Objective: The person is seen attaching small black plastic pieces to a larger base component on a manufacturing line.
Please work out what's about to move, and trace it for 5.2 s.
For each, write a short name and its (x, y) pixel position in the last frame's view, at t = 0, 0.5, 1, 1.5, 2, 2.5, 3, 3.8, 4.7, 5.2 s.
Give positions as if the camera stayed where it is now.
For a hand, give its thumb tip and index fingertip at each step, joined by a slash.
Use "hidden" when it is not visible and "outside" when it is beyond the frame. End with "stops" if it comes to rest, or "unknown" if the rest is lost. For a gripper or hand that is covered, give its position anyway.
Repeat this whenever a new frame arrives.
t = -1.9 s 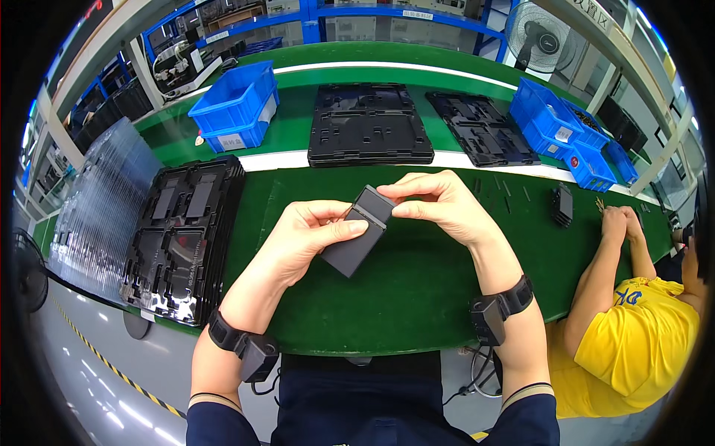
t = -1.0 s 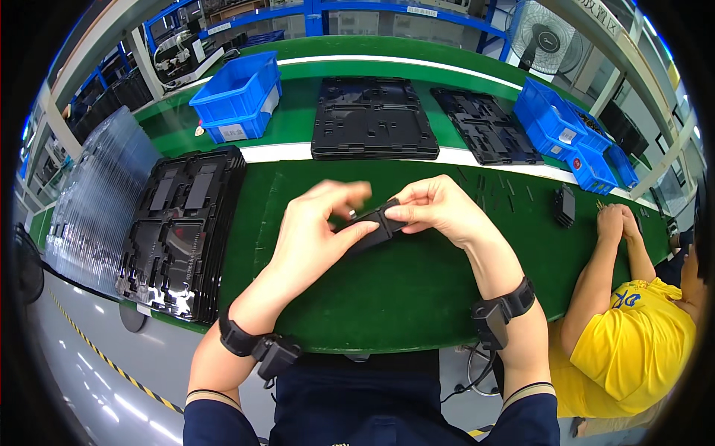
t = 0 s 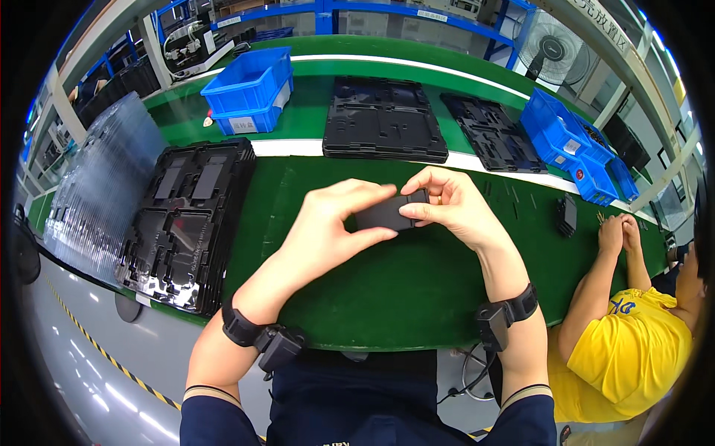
flat black plastic housing: (390, 212) (395, 235) (385, 202) (379, 194) (372, 195) (140, 224) (141, 232) (144, 245) stops
thin black plastic strip: hidden hidden hidden hidden hidden hidden hidden (467, 159) (389, 186) (485, 180)
left hand: (384, 232)/(393, 191) (381, 230)/(381, 215) (378, 209)/(378, 195) (372, 203)/(373, 186) (370, 202)/(371, 189) (141, 226)/(138, 206) (144, 248)/(135, 222) (387, 253)/(399, 210) (371, 210)/(372, 184) (468, 102)/(441, 112)
right hand: (405, 212)/(407, 194) (404, 235)/(403, 218) (406, 187)/(401, 192) (394, 199)/(389, 176) (396, 206)/(384, 178) (411, 183)/(404, 180) (489, 142)/(481, 150) (469, 169)/(471, 166) (399, 195)/(407, 164) (475, 184)/(486, 176)

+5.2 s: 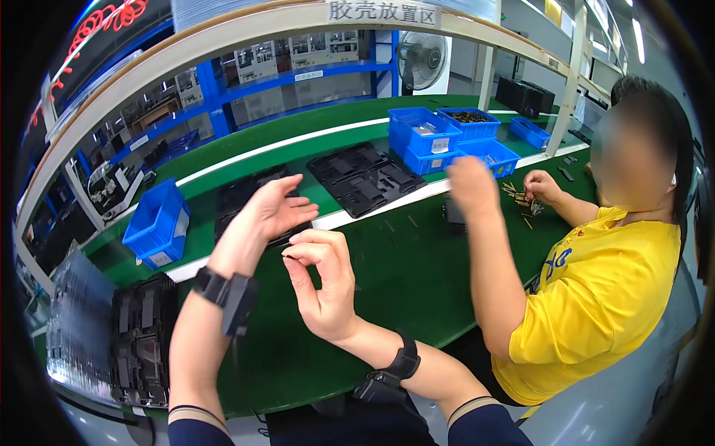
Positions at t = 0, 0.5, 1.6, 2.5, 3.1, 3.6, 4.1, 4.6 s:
black four-slot plastic tray: (365, 178) (365, 178) (345, 179) (223, 275) (233, 281) stops
flat black plastic housing: hidden hidden (323, 159) (212, 242) (219, 245) (222, 250) (224, 244) (278, 314)
flat black plastic housing: hidden hidden (360, 156) (235, 241) (248, 247) stops
flat black plastic housing: hidden hidden (336, 180) (213, 299) (221, 310) stops
flat black plastic housing: hidden hidden (382, 171) (243, 299) (255, 308) stops
thin black plastic strip: (287, 256) hidden hidden hidden (304, 320) stops
left hand: (301, 175)/(295, 189) (328, 176)/(320, 203) (308, 188)/(306, 186) (191, 301)/(197, 288) (227, 245)/(207, 246) (233, 244)/(211, 246) (225, 247)/(215, 234) (278, 309)/(274, 292)
right hand: (288, 260)/(290, 251) (380, 200)/(384, 200) (421, 188)/(421, 190) (294, 284)/(296, 286) (317, 317)/(314, 314) (311, 296)/(308, 293) (301, 273)/(302, 265) (293, 308)/(282, 290)

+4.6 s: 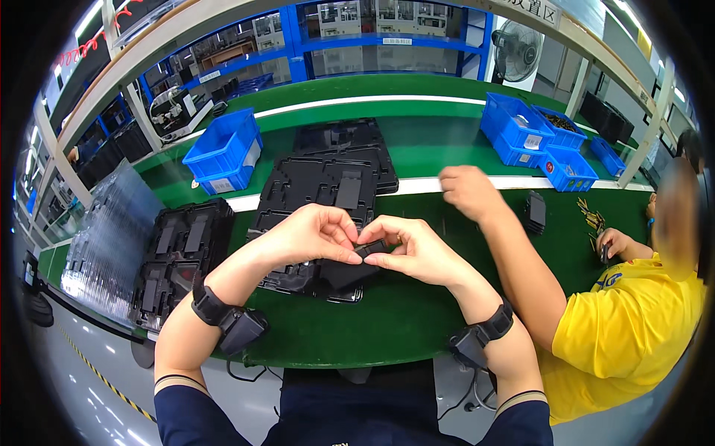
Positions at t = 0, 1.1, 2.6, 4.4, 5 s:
flat black plastic housing: (352, 265) (296, 181) hidden (300, 188) (300, 188)
flat black plastic housing: (349, 190) (349, 190) (349, 193) (377, 239) (373, 243)
left hand: (354, 260)/(353, 242) (294, 178)/(287, 172) (363, 187)/(332, 177) (363, 225)/(361, 228) (372, 251)/(378, 226)
right hand: (370, 263)/(364, 242) (389, 231)/(387, 209) (392, 228)/(389, 217) (388, 240)/(380, 217) (388, 243)/(386, 197)

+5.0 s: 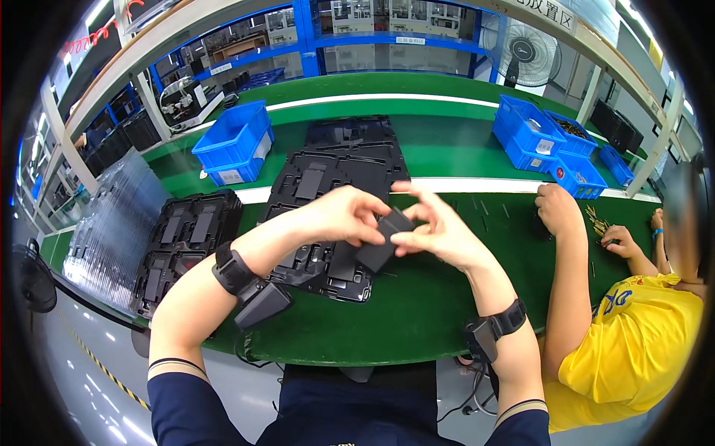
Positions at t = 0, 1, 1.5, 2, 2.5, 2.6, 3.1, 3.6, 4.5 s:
flat black plastic housing: (383, 240) (360, 188) stops
flat black plastic housing: (286, 244) (286, 244) (287, 243) (291, 237) (351, 276) (355, 272) (358, 268) (271, 208) hidden
left hand: (381, 248)/(388, 223) (321, 165)/(322, 155) (296, 248)/(275, 232) (291, 240)/(286, 223) (352, 277)/(349, 260) (351, 267)/(347, 259) (346, 257)/(359, 239) (270, 207)/(265, 204) (339, 232)/(334, 239)
right hand: (398, 241)/(397, 194) (402, 235)/(397, 218) (393, 240)/(397, 239) (385, 236)/(384, 233) (371, 277)/(363, 257) (374, 274)/(366, 254) (374, 267)/(370, 250) (397, 224)/(392, 203) (373, 268)/(377, 234)

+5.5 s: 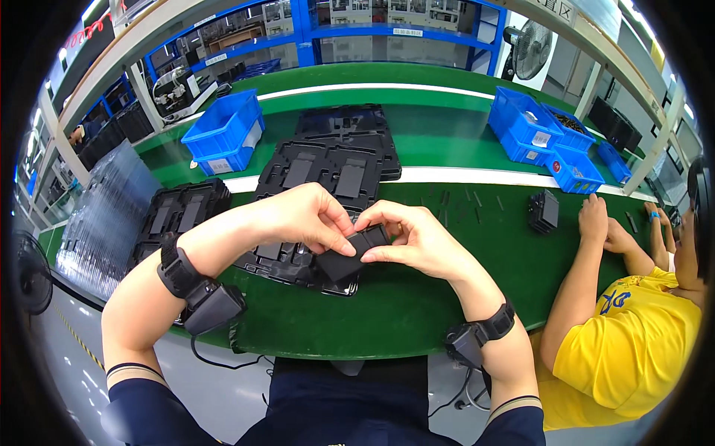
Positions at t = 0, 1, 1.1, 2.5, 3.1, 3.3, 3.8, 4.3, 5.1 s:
black four-slot plastic tray: (313, 207) (313, 207) (313, 207) (312, 208) (313, 211) (312, 210) (316, 209) (255, 193) (171, 250)
flat black plastic housing: (298, 171) (298, 171) (298, 171) (298, 171) (298, 171) (298, 171) (298, 170) (232, 145) (153, 219)
flat black plastic housing: (350, 178) (350, 178) (350, 178) (350, 178) (350, 178) (350, 178) (351, 178) (284, 153) (177, 221)
flat black plastic housing: (269, 246) (269, 246) (269, 246) (269, 246) (269, 246) (269, 246) (271, 235) (183, 225) (130, 279)
flat black plastic housing: (351, 253) (339, 268) (339, 269) (330, 244) (333, 238) (335, 236) (337, 246) (264, 234) (172, 282)
left hand: (352, 254)/(349, 242) (336, 274)/(347, 260) (336, 274)/(347, 260) (244, 238)/(230, 230) (250, 232)/(240, 230) (251, 229)/(242, 230) (260, 211)/(258, 219) (191, 202)/(186, 190) (131, 265)/(130, 260)
right hand: (367, 261)/(363, 232) (373, 256)/(360, 239) (371, 256)/(358, 240) (335, 285)/(321, 262) (331, 274)/(328, 252) (334, 277)/(331, 257) (363, 237)/(368, 206) (332, 204)/(326, 180) (181, 280)/(192, 248)

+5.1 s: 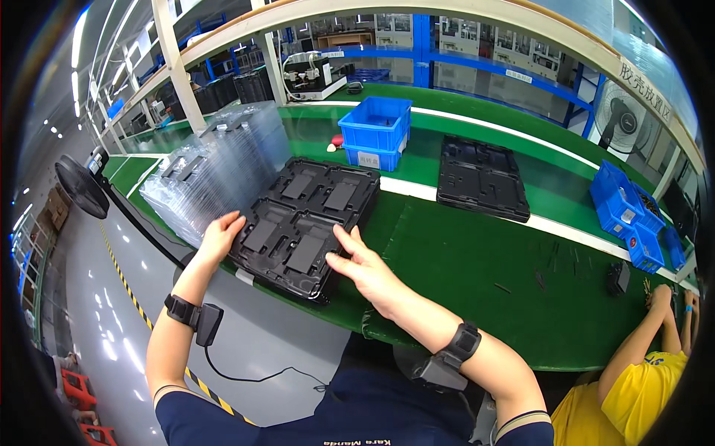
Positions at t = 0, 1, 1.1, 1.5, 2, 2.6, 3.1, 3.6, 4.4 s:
black four-slot plastic tray: (306, 219) (372, 116) (369, 116) (362, 113) stops
flat black plastic housing: (263, 232) (343, 122) (343, 121) hidden hidden hidden hidden hidden (353, 121)
flat black plastic housing: (307, 250) (393, 129) (391, 127) hidden hidden hidden hidden hidden (398, 120)
stack of black plastic housings: (618, 278) (618, 278) (618, 278) (618, 278) (618, 278) (618, 278) (614, 275) (607, 269) (476, 239)
left hand: (242, 218)/(237, 212) (316, 119)/(320, 113) (322, 120)/(323, 114) (306, 101)/(292, 102) (528, 229)/(537, 203) (619, 264)/(601, 258) (621, 267)/(614, 268) (612, 266)/(607, 265) (481, 229)/(458, 205)
right hand: (330, 252)/(339, 224) (414, 184)/(419, 168) (413, 215)/(406, 199) (550, 243)/(552, 247) (494, 291)/(498, 281) (622, 269)/(620, 269) (614, 264)/(609, 270) (611, 258)/(602, 259) (501, 218)/(501, 224)

